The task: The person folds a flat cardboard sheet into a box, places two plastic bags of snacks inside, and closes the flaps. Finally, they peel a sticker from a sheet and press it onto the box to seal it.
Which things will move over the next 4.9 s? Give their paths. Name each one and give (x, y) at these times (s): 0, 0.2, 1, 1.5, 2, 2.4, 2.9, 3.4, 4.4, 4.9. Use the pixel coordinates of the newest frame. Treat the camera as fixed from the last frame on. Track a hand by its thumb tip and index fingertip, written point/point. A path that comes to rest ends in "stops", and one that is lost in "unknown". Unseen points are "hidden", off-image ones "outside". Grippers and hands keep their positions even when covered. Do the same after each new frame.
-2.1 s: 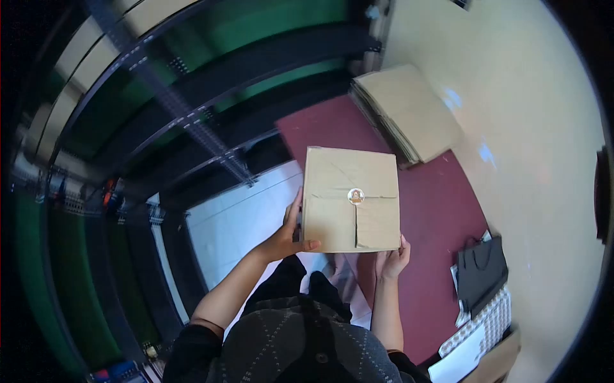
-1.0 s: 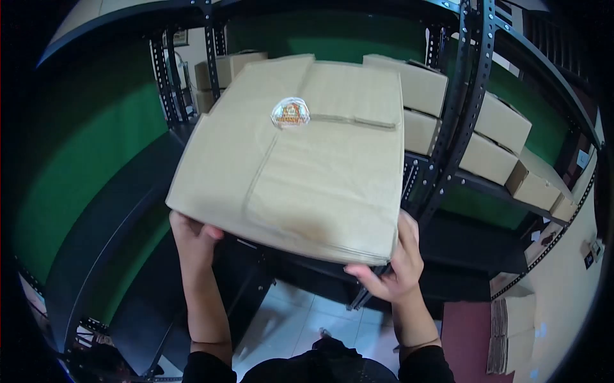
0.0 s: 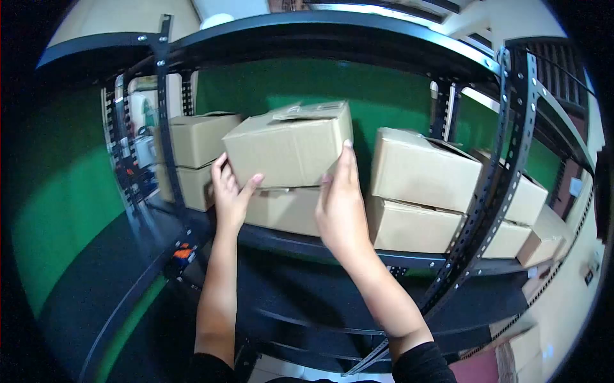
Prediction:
left hand: (259, 176)/(231, 154) (262, 171)/(235, 149) (251, 178)/(231, 155) (262, 220)/(245, 197) (376, 318)/(382, 302) outside unknown
right hand: (329, 180)/(354, 146) (329, 177)/(354, 152) (322, 183)/(333, 152) (325, 222)/(333, 195) (412, 317)/(429, 304) unknown

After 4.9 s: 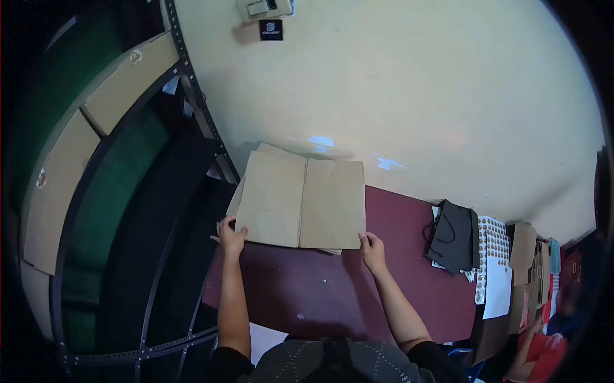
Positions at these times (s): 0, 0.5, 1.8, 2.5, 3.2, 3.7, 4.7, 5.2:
foldable cardboard box sheet: (301, 202) (375, 237) (422, 284) (452, 288) (417, 292) (421, 298) (459, 269) (455, 274)
left hand: (245, 231)/(234, 219) (299, 270)/(287, 244) (423, 305)/(409, 282) (421, 320)/(429, 296) (407, 289)/(395, 273) (413, 285)/(404, 272) (444, 313)/(440, 308) (444, 324)/(454, 310)
right hand: (361, 234)/(360, 236) (453, 261)/(445, 260) (429, 308)/(426, 295) (473, 307)/(477, 296) (447, 329)/(447, 321) (449, 324)/(448, 316) (463, 309)/(472, 292) (453, 308)/(456, 300)

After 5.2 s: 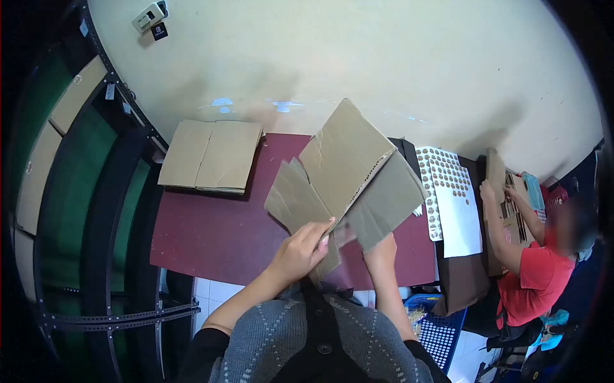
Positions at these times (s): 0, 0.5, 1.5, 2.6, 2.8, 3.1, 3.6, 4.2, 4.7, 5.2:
foldable cardboard box sheet: (343, 187) (348, 195) (335, 221) (306, 234) (282, 216) (263, 209) (280, 214) (284, 216) (286, 217) (291, 214)
left hand: (325, 242)/(330, 221) (313, 247)/(321, 224) (261, 220)/(255, 188) (260, 229)/(255, 218) (243, 223)/(233, 208) (229, 242)/(219, 211) (255, 253)/(252, 230) (243, 238)/(239, 197) (252, 240)/(243, 203) (259, 247)/(255, 211)
right hand: (365, 233)/(372, 225) (339, 215)/(339, 204) (344, 286)/(333, 266) (269, 254)/(282, 245) (238, 247)/(250, 222) (304, 200)/(323, 176) (325, 224)/(326, 211) (326, 257)/(329, 237) (325, 239)/(332, 220) (295, 164)/(304, 158)

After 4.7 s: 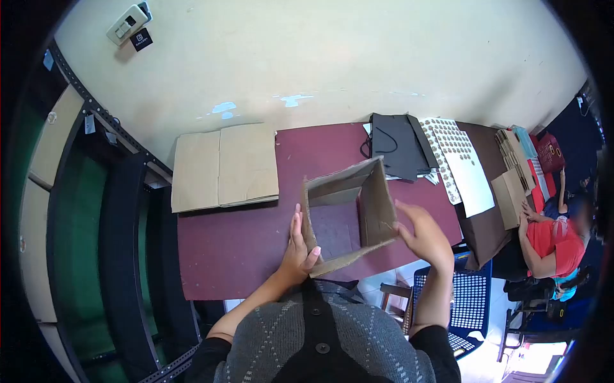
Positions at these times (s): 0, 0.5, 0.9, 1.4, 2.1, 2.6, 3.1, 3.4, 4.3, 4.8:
foldable cardboard box sheet: (347, 215) (344, 210) (349, 211) (358, 216) (363, 208) (363, 222) (381, 228) (376, 222) (372, 221) (369, 217)
left hand: (320, 249)/(298, 212) (329, 253)/(312, 218) (318, 250)/(325, 231) (322, 263)/(322, 231) (328, 219)/(330, 188) (349, 188)/(356, 173) (384, 205)/(388, 190) (390, 192)/(388, 179) (374, 222)/(374, 202) (375, 221)/(371, 190)
right hand: (396, 228)/(396, 208) (335, 159)/(340, 152) (345, 158)/(349, 129) (399, 150)/(391, 146) (382, 204)/(410, 188) (401, 240)/(404, 228) (413, 223)/(411, 203) (413, 219)/(411, 197) (421, 215)/(417, 198) (402, 193)/(395, 169)

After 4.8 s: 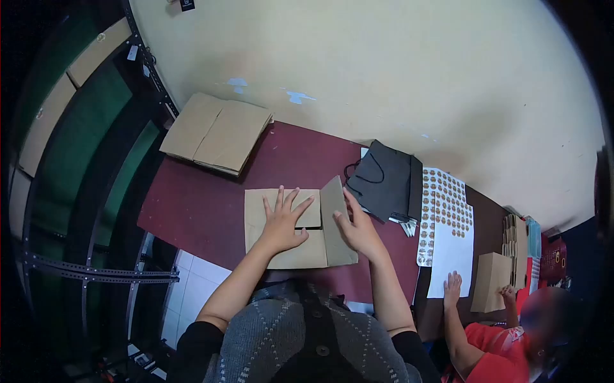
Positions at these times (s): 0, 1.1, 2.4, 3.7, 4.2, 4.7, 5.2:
foldable cardboard box sheet: (299, 227) (304, 214) (313, 209) (295, 209) (306, 221) stops
left hand: (303, 233)/(312, 201) (317, 196)/(330, 185) (331, 176)/(338, 175) (305, 191)/(315, 183) (291, 195)/(290, 171) (284, 197)/(275, 175) (289, 234)/(257, 203)
right hand: (337, 217)/(346, 191) (345, 216)/(348, 176) (351, 217)/(348, 182) (324, 218)/(313, 189) (302, 230)/(302, 214) (331, 213)/(341, 198) (332, 203)/(335, 210)

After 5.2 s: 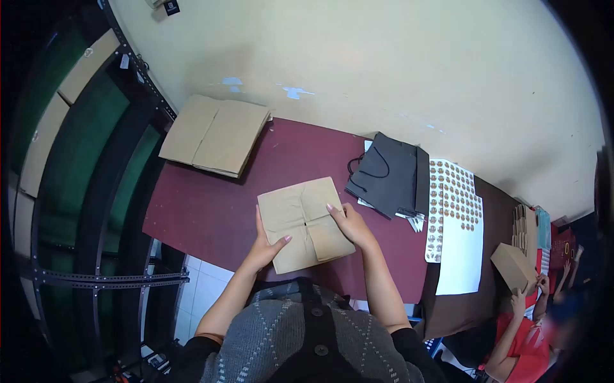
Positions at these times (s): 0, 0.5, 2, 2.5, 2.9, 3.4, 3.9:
foldable cardboard box sheet: (304, 224) (326, 127) (299, 218) (298, 224) (308, 223) (308, 222) (316, 228)
left hand: (290, 238)/(256, 207) (215, 201)/(224, 169) (261, 229)/(257, 200) (266, 232)/(270, 204) (277, 219)/(289, 194) (276, 252)/(281, 234) (279, 251)/(276, 241)
right hand: (333, 205)/(337, 210) (420, 197)/(393, 173) (349, 231)/(366, 222) (302, 253)/(341, 232) (294, 269)/(323, 249) (306, 234)/(326, 208) (326, 198)/(325, 194)

